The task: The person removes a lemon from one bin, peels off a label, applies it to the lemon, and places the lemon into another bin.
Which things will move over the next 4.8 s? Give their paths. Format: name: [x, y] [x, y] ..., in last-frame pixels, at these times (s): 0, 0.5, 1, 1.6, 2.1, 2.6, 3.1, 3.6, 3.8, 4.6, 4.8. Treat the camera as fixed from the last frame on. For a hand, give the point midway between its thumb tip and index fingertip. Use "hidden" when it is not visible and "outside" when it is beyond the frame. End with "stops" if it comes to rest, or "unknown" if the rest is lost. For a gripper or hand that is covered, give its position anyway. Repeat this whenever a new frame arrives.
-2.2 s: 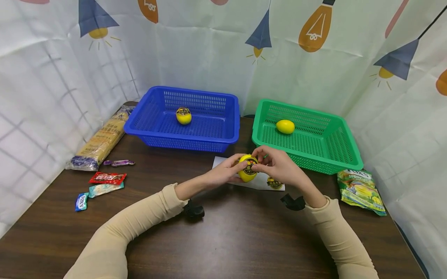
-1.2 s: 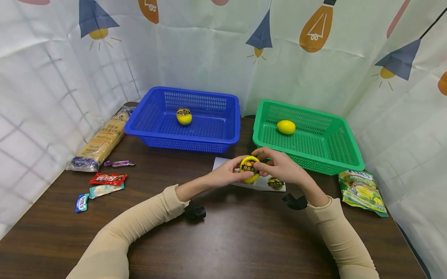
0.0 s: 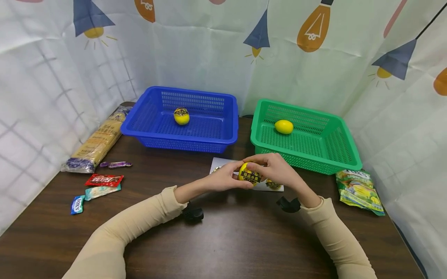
yellow lemon: [249, 174] [240, 178] [220, 139] [204, 100] [201, 119] [199, 123] stops
black and gold sticker: [250, 176] [239, 182] [217, 141] [206, 99] [204, 117] [204, 121] hidden hidden hidden hidden hidden
left hand: [248, 177] [237, 179] [215, 139] [199, 99] [194, 119] [191, 116] [210, 103] [224, 131] [228, 149] [242, 162] [246, 149]
right hand: [239, 166] [239, 159] [228, 140] [225, 138] [223, 140] [224, 138] [227, 136] [231, 162] [234, 173] [255, 153] [269, 120]

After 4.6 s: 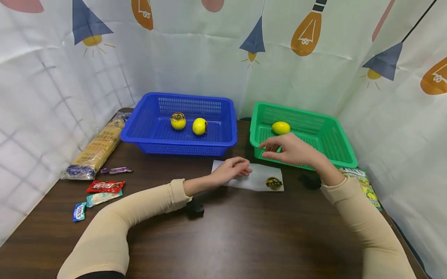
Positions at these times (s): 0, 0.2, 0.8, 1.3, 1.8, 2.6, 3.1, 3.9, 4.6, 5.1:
yellow lemon: [281, 128] [281, 128] [281, 128] [277, 131] [270, 134] [272, 106] [256, 158] [242, 198] [238, 211] [238, 211]
left hand: [243, 163] [245, 150] [249, 140] [252, 146] [251, 147] [244, 145] [230, 155] [220, 170] [220, 165] [216, 175]
right hand: [255, 154] [268, 122] [277, 117] [271, 127] [263, 131] [263, 104] [243, 155] [227, 196] [231, 175] [221, 173]

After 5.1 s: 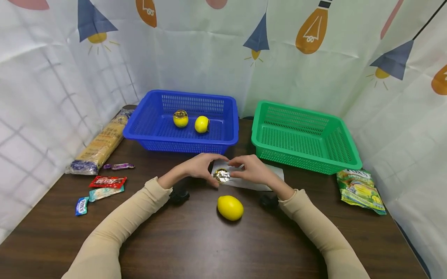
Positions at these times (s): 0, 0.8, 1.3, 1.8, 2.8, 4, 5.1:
yellow lemon: [230, 208] [230, 208] [230, 208] [230, 208] [222, 207] [230, 190] [232, 192]
black and gold sticker: [222, 175] [222, 171] [223, 167] [236, 159] [242, 186] [236, 194] [238, 198]
white sticker backing sheet: [247, 181] [246, 181] [242, 179] [242, 161] stops
left hand: [217, 174] [217, 171] [215, 172] [216, 174] [223, 203] [229, 202] [233, 198]
right hand: [221, 172] [216, 170] [220, 165] [233, 158] [235, 181] [231, 192] [230, 193]

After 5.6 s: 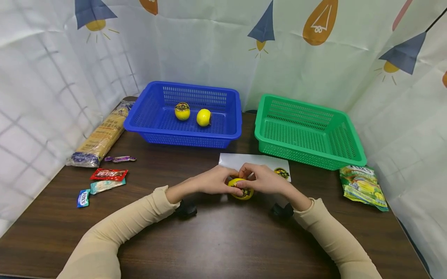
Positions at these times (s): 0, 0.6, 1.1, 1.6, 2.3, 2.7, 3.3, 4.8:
black and gold sticker: [243, 191] [240, 188] [237, 182] [239, 180] [240, 180] [238, 179] [239, 183] [238, 189]
left hand: [236, 190] [234, 192] [233, 186] [231, 177] [231, 177] [233, 184] [234, 188] [233, 194]

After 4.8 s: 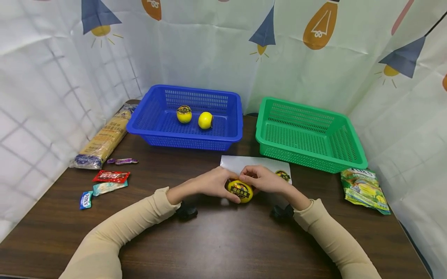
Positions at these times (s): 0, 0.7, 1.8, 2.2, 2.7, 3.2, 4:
yellow lemon: [240, 191] [238, 185] [210, 104] [193, 90] [171, 96] [170, 107] [168, 118]
black and gold sticker: [240, 191] [236, 185] [208, 103] [191, 88] [171, 93] [170, 104] [168, 117]
left hand: [235, 196] [231, 187] [203, 104] [185, 88] [164, 93] [159, 104] [163, 109]
right hand: [233, 181] [234, 169] [232, 132] stops

